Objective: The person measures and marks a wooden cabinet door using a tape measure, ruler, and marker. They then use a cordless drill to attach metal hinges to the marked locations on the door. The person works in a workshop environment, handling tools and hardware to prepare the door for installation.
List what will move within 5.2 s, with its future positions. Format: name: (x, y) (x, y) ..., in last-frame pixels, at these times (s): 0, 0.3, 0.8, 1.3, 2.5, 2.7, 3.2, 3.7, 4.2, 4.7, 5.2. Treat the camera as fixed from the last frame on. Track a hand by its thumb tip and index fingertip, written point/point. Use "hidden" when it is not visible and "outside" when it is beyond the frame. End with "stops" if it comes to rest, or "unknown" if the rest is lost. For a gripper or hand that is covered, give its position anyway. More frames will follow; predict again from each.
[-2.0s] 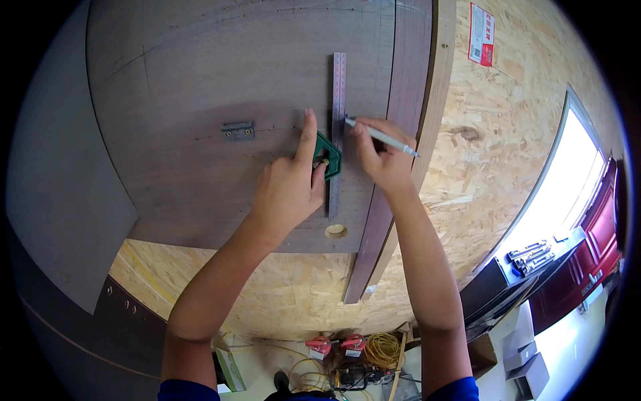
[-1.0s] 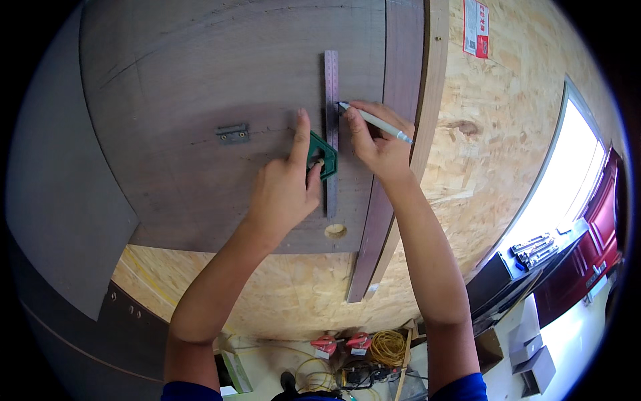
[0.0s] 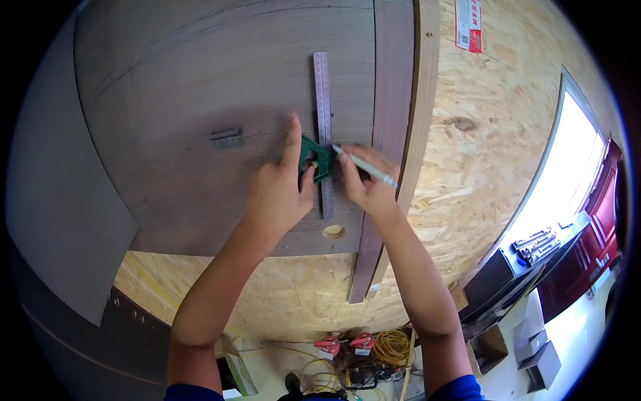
combination square with green head: (320, 149) (320, 150) (319, 150) (307, 163) (283, 162) (288, 155) (289, 150) (287, 149) (279, 147) (285, 147) (285, 147)
white marker pen: (366, 166) (368, 110) (364, 113) (385, 303) (405, 311) (403, 316) (400, 320) (397, 308) (392, 301) (423, 237) (408, 243)
left hand: (307, 173)/(290, 115) (305, 175)/(288, 116) (304, 174)/(288, 116) (299, 192)/(269, 141) (292, 178)/(298, 174) (298, 171)/(305, 168) (300, 165)/(309, 163) (295, 163)/(305, 163) (288, 161)/(300, 163) (295, 160)/(307, 163) (295, 161)/(307, 164)
right hand: (345, 156)/(346, 152) (342, 103)/(343, 100) (340, 102)/(342, 99) (364, 285)/(359, 280) (397, 303)/(392, 295) (397, 308)/(391, 301) (394, 310)/(388, 303) (387, 297)/(380, 290) (383, 292)/(376, 280) (416, 229)/(404, 188) (411, 236)/(375, 213)

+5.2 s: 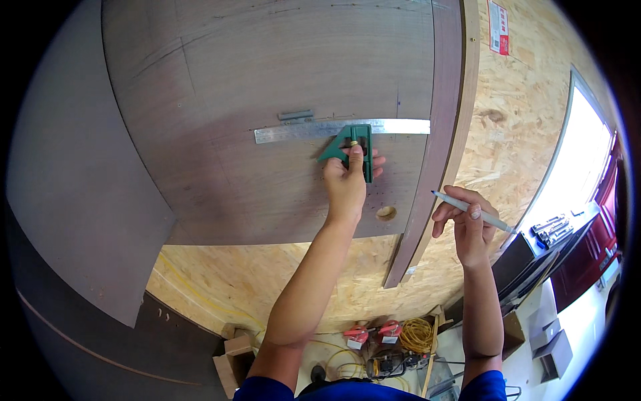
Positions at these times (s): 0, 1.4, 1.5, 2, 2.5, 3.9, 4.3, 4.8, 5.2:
combination square with green head: (346, 131) (344, 132) (343, 131) (342, 131) (341, 129) (343, 131) (341, 132) (346, 156) (402, 151)
white marker pen: (474, 211) (411, 89) (405, 91) (376, 100) (378, 90) (397, 92) (409, 105) (425, 144) (479, 149)
left hand: (357, 145)/(366, 148) (355, 143)/(365, 146) (355, 143)/(364, 146) (355, 142)/(364, 144) (353, 142)/(362, 143) (352, 144)/(359, 146) (351, 145)/(356, 147) (358, 173)/(366, 173) (354, 169)/(349, 158)
right hand: (478, 204)/(444, 188) (390, 89)/(385, 88) (387, 94)/(383, 92) (362, 109)/(363, 104) (362, 97)/(359, 94) (383, 103)/(384, 99) (394, 109)/(386, 92) (408, 159)/(408, 147) (459, 156)/(460, 149)

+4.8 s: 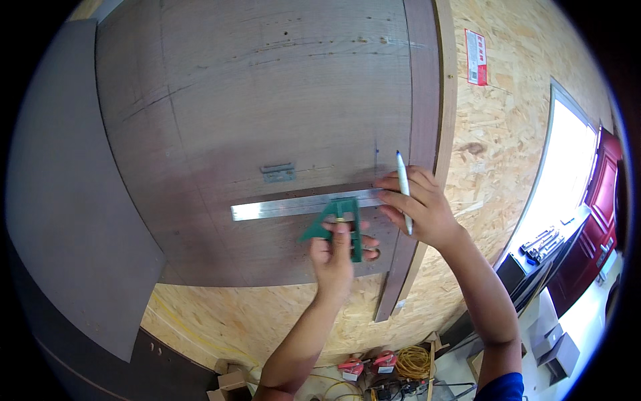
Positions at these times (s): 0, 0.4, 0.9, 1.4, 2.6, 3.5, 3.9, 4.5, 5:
combination square with green head: (329, 207) (385, 195) (376, 185) (375, 178) (374, 176) (370, 183) (370, 181) (374, 174) (372, 172)
white marker pen: (405, 190) (460, 186) (441, 176) (444, 168) (436, 166) (437, 172) (425, 172) (437, 172) (434, 165)
left hand: (340, 222)/(349, 220) (337, 217)/(332, 206) (341, 226)/(333, 191) (342, 222)/(334, 188) (338, 218)/(331, 183) (345, 237)/(338, 218) (372, 187)/(378, 199) (369, 169)/(385, 192) (367, 168)/(382, 191)
right hand: (389, 206)/(387, 195) (440, 195)/(441, 189) (427, 186)/(427, 181) (428, 175)/(426, 168) (423, 176)/(421, 165) (419, 187)/(419, 178) (416, 182)/(412, 174) (421, 178)/(421, 171) (422, 176)/(419, 167)

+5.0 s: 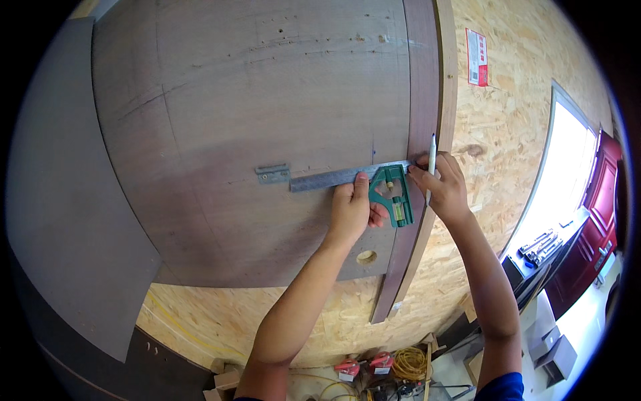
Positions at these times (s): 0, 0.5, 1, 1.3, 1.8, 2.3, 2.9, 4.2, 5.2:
white marker pen: (432, 167) (434, 171) (433, 170) (433, 168) (434, 168) (420, 160) (367, 140) (398, 143) (344, 138)
right hand: (419, 178)/(416, 170) (420, 178)/(418, 171) (419, 178)/(417, 171) (420, 178)/(416, 171) (419, 178)/(418, 171) (413, 161)/(403, 138) (349, 157)/(345, 149) (377, 156)/(381, 151) (334, 156)/(346, 153)

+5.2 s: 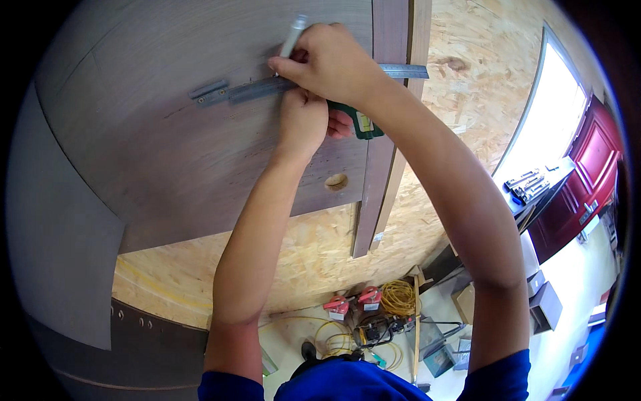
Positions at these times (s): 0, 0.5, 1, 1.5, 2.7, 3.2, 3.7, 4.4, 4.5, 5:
combination square with green head: (330, 88) (328, 83) (334, 79) (329, 87) (338, 304) (355, 308) (349, 375) outside outside outside
white marker pen: (290, 43) (330, 41) (401, 38) (336, 44) hidden (419, 323) outside outside hidden hidden
left hand: (320, 75)/(340, 99) (318, 74)/(337, 102) (320, 74)/(340, 106) (316, 75)/(336, 102) (327, 296)/(333, 301) (353, 317)/(356, 318) (328, 370)/(327, 377) outside outside outside
right hand: (279, 64)/(296, 61) (309, 59)/(325, 57) (375, 49)/(384, 55) (321, 61)/(339, 64) (441, 325)/(434, 319) (408, 313)/(412, 305) (399, 391)/(394, 388) outside unknown

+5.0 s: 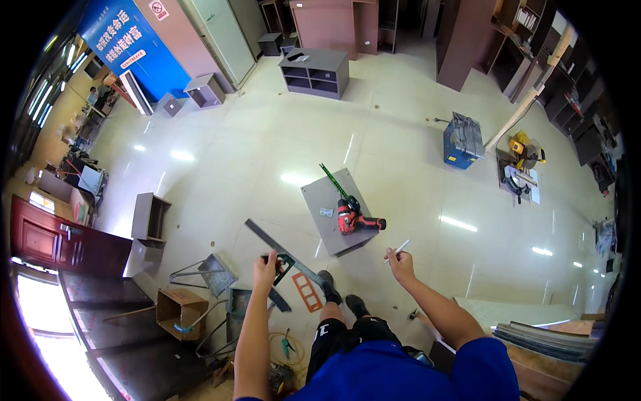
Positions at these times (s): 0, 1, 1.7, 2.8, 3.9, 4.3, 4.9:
combination square with green head: (284, 257) (324, 222) (323, 220) stops
white marker pen: (397, 252) (375, 228) (376, 226) (348, 200) hidden hidden hidden
red cordless drill: (353, 219) (353, 219) (353, 219) (353, 219) (366, 240) (398, 230) (435, 234)
small metal hinge plate: (327, 212) (327, 212) (327, 212) (329, 205) (309, 282) hidden hidden
left hand: (275, 250)/(278, 258) (322, 213)/(310, 210) (321, 215)/(311, 206) (324, 212)/(322, 212) (323, 283)/(322, 278) (333, 242)/(333, 240) (338, 237)/(338, 238)
right hand: (388, 250)/(385, 257) (371, 239)/(374, 216) (371, 235)/(371, 214) (353, 204)/(359, 206) (376, 245)/(366, 229) (402, 246)/(400, 243) (433, 253)/(429, 248)

